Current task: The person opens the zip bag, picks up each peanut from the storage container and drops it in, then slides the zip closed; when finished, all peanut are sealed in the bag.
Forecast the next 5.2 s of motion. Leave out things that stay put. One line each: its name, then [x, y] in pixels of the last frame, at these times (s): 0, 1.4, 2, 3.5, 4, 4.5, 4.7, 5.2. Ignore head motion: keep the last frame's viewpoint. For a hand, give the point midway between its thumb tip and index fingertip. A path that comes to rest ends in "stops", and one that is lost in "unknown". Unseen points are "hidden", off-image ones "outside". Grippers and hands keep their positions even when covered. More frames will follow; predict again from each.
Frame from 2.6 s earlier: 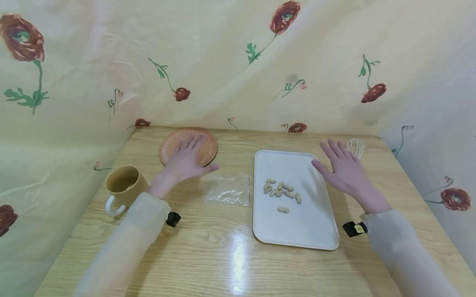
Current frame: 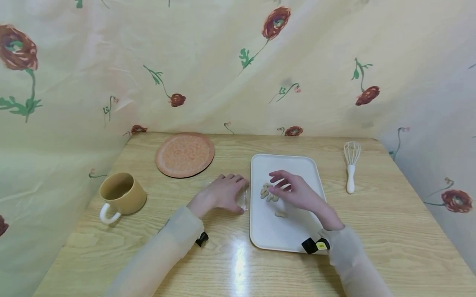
clear plastic zip bag: [229, 196] [238, 196] [240, 198] [236, 199] [234, 202] stops
left hand: [255, 197] [265, 188] [267, 193] [256, 192] [253, 195] stops
right hand: [277, 182] [263, 191] [264, 193] [255, 196] [255, 198] [256, 199] stops

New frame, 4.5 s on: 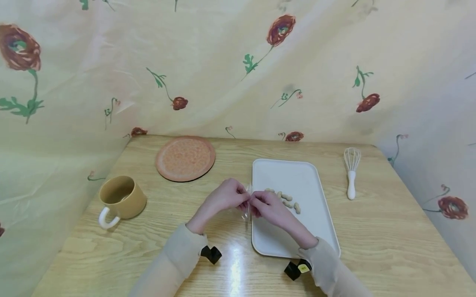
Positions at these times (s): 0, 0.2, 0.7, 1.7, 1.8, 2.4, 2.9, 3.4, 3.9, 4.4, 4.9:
left hand: [257, 200] [257, 200] [256, 204] [242, 206] [242, 206] [245, 206] [242, 203] [245, 195] [253, 201] [256, 205] [257, 204]
right hand: [259, 204] [260, 204] [260, 206] [271, 204] [272, 204] [275, 198] [302, 201] [303, 205] [302, 208] stops

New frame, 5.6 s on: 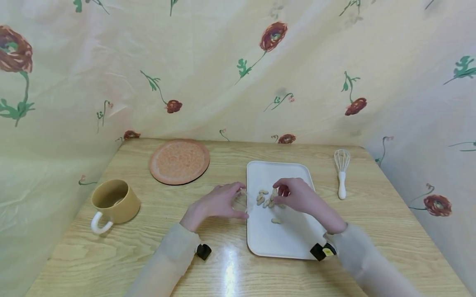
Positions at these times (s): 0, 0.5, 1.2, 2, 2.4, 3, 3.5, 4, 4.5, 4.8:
peanut in shell: [274, 194] [256, 189] [249, 192] hidden hidden hidden hidden hidden hidden hidden
peanut in shell: [280, 198] [280, 198] [280, 198] [280, 198] [280, 198] [280, 198] [279, 198] [282, 197] [279, 187] [267, 184]
right hand: [281, 195] [263, 191] [257, 193] [260, 191] [279, 183] [292, 194] [290, 199] [292, 198] [289, 190] [277, 187]

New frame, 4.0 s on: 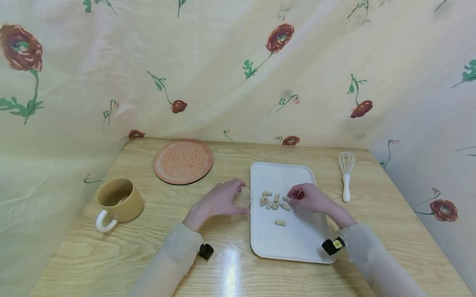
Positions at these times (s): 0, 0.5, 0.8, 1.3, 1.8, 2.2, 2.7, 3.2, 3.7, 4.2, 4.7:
peanut in shell: [286, 199] [283, 188] [272, 186] [253, 189] [249, 192] hidden hidden hidden hidden hidden hidden
peanut in shell: [286, 207] [286, 207] [286, 207] [286, 207] [286, 207] [286, 207] [286, 207] [286, 207] [284, 206] [287, 205] [281, 193]
right hand: [296, 200] [293, 191] [281, 188] [263, 192] [261, 195] [260, 195] [267, 195] [292, 199] [294, 209] [296, 207] [290, 196]

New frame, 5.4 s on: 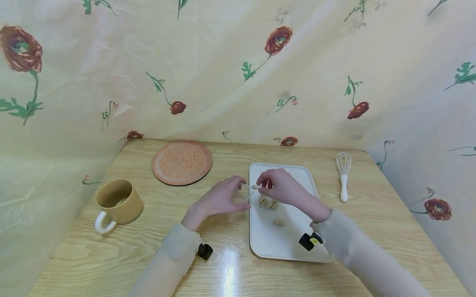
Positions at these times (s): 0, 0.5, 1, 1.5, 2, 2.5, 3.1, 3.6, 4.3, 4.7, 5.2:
peanut in shell: [279, 223] [279, 223] [279, 223] [279, 223] [279, 223] [279, 222] [278, 222] [277, 206] [261, 189] [254, 189] hidden
right hand: [267, 189] [262, 191] [269, 189] [280, 189] [291, 202] [288, 223] [288, 223] [287, 208] [272, 191] [265, 192] [262, 193]

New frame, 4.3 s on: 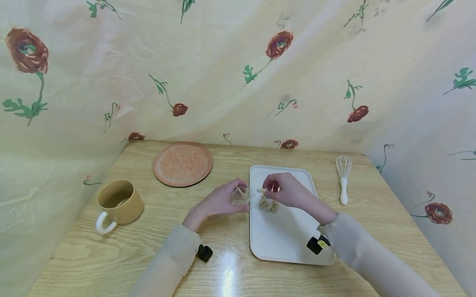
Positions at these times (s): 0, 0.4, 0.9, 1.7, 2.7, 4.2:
right hand: [273, 193] [265, 193] [263, 195] [277, 190] [284, 199] [282, 193]

